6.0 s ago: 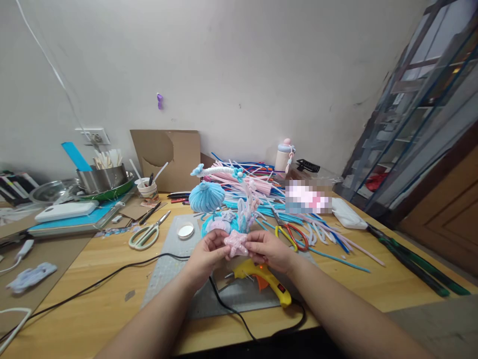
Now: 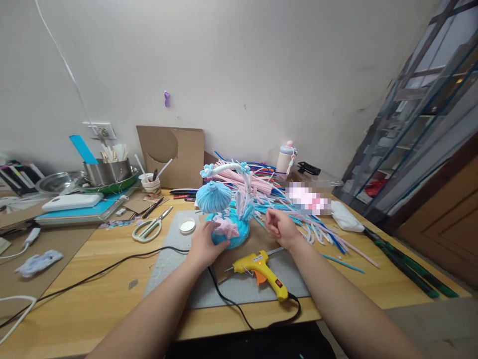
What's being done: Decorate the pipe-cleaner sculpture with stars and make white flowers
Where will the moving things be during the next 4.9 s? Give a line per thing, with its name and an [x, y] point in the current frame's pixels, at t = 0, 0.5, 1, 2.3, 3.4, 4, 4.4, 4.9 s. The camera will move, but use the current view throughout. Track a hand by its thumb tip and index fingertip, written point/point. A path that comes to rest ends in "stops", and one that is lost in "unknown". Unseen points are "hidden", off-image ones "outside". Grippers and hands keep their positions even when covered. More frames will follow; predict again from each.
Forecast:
pink pipe-cleaner star: [229, 229] [231, 231] [240, 235] [242, 233] [239, 230] stops
left hand: [228, 239]/[221, 226] [232, 238]/[226, 229] [237, 244]/[234, 226] [240, 244]/[240, 238] [213, 231]/[214, 225] [205, 234]/[205, 217] [192, 221]/[186, 212] [219, 205]/[218, 200]
right hand: [267, 209]/[268, 222] [252, 220]/[246, 229] [246, 238]/[244, 237] [248, 238]/[246, 238] [243, 228]/[241, 233] [254, 227]/[252, 231] stops

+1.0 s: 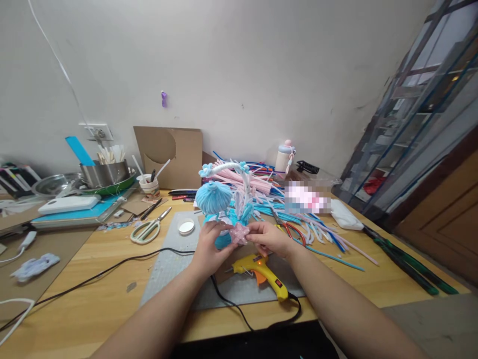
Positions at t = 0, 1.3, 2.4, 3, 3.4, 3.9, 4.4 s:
left hand: [236, 244]/[233, 226] [239, 245]/[239, 239] [212, 232]/[212, 225] [204, 235]/[204, 218] [191, 222]/[185, 213] [218, 205]/[216, 200] [188, 242]/[182, 236]
right hand: [245, 238]/[243, 238] [247, 238]/[246, 238] [242, 229]/[241, 234] [253, 227]/[251, 231] [255, 229]/[254, 236] [255, 229]/[251, 233] [258, 225]/[256, 229]

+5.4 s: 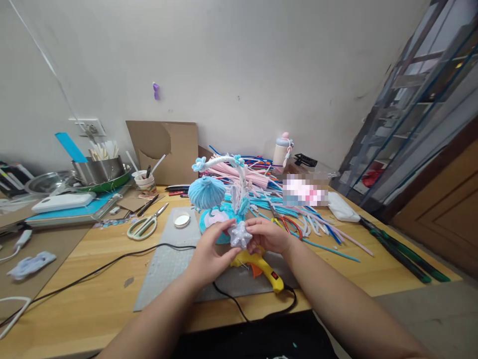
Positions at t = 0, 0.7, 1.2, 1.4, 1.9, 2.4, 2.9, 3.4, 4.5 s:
lavender pipe-cleaner star: [240, 235] [237, 239] [237, 240] [237, 241] [237, 245] [235, 240] [234, 240] [232, 233] [211, 226]
left hand: [239, 248]/[236, 221] [234, 238]/[241, 237] [235, 237]/[242, 241] [235, 238]/[244, 240] [238, 240]/[243, 242] [234, 237]/[237, 235] [235, 239]/[239, 241] [224, 226]/[230, 228] [208, 227]/[205, 223]
right hand: [245, 230]/[242, 236] [241, 234]/[240, 241] [240, 236]/[240, 244] [240, 236]/[240, 244] [237, 239]/[240, 246] [237, 237]/[242, 244] [236, 239]/[238, 246] [239, 230]/[240, 236] [244, 218]/[242, 225]

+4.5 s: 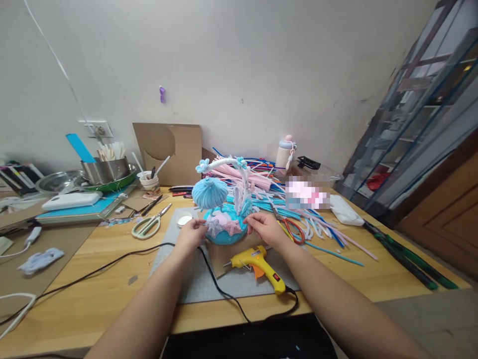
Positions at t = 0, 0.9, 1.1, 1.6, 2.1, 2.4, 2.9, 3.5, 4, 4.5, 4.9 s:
left hand: [210, 227]/[208, 223] [215, 234]/[209, 226] [215, 234]/[209, 227] [218, 234]/[211, 227] [217, 235]/[211, 229] [220, 235]/[214, 228] [220, 235]/[212, 222] [202, 222]/[206, 214] [194, 218]/[194, 208] [190, 219]/[187, 208] [195, 222]/[195, 210]
right hand: [247, 219]/[245, 226] [240, 233]/[241, 230] [240, 233]/[240, 230] [238, 230]/[240, 229] [240, 230]/[241, 229] [242, 229]/[242, 229] [247, 222]/[247, 227] [251, 213]/[257, 227] [259, 206]/[263, 220] stops

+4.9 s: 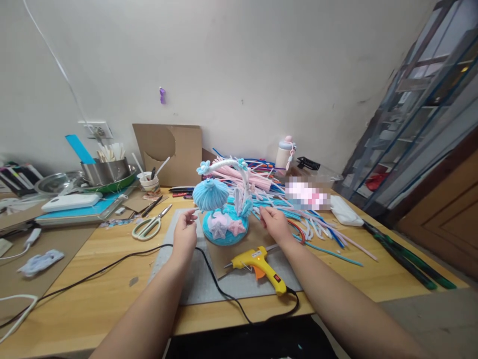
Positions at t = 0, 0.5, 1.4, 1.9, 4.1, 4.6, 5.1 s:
white tissue: hidden hidden hidden hidden [71, 334] [168, 271] [188, 258]
left hand: [196, 223]/[196, 211] [200, 229]/[207, 220] [212, 239]/[213, 222] [217, 237]/[216, 227] [71, 305]/[79, 275] [168, 265]/[175, 246] [194, 251]/[197, 235]
right hand: [260, 207]/[262, 221] [256, 213]/[259, 225] [253, 221]/[248, 226] [252, 222]/[248, 226] [253, 220]/[249, 225] [227, 245]/[218, 242] [197, 261]/[189, 261]

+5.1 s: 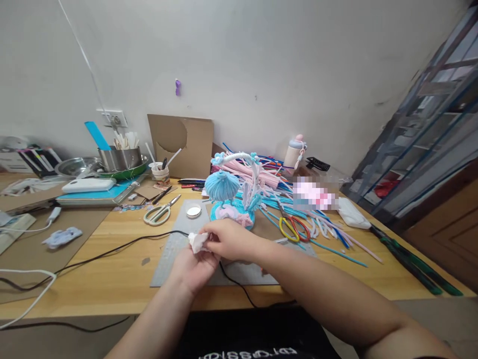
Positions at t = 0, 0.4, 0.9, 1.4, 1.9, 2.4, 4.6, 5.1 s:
lavender pipe-cleaner star: [223, 213] [223, 213] [223, 213] [223, 213] [223, 213] [223, 213] [135, 247] [227, 223]
white tissue: [198, 241] [202, 235] [203, 242] [208, 249] [201, 242] [207, 251] [205, 252] [176, 243]
left hand: [203, 236]/[207, 222] [195, 227]/[202, 219] [194, 233]/[204, 226] [209, 235]/[212, 231] [206, 256]/[203, 228] [206, 251]/[205, 234] [185, 266]/[183, 246] [174, 247]/[174, 233]
right hand: [207, 245]/[199, 244] [202, 235]/[207, 243] [213, 247]/[214, 243] [209, 250]/[209, 246] [218, 233]/[213, 238] [214, 239]/[213, 240] [142, 259]/[142, 237] [228, 230]/[229, 224]

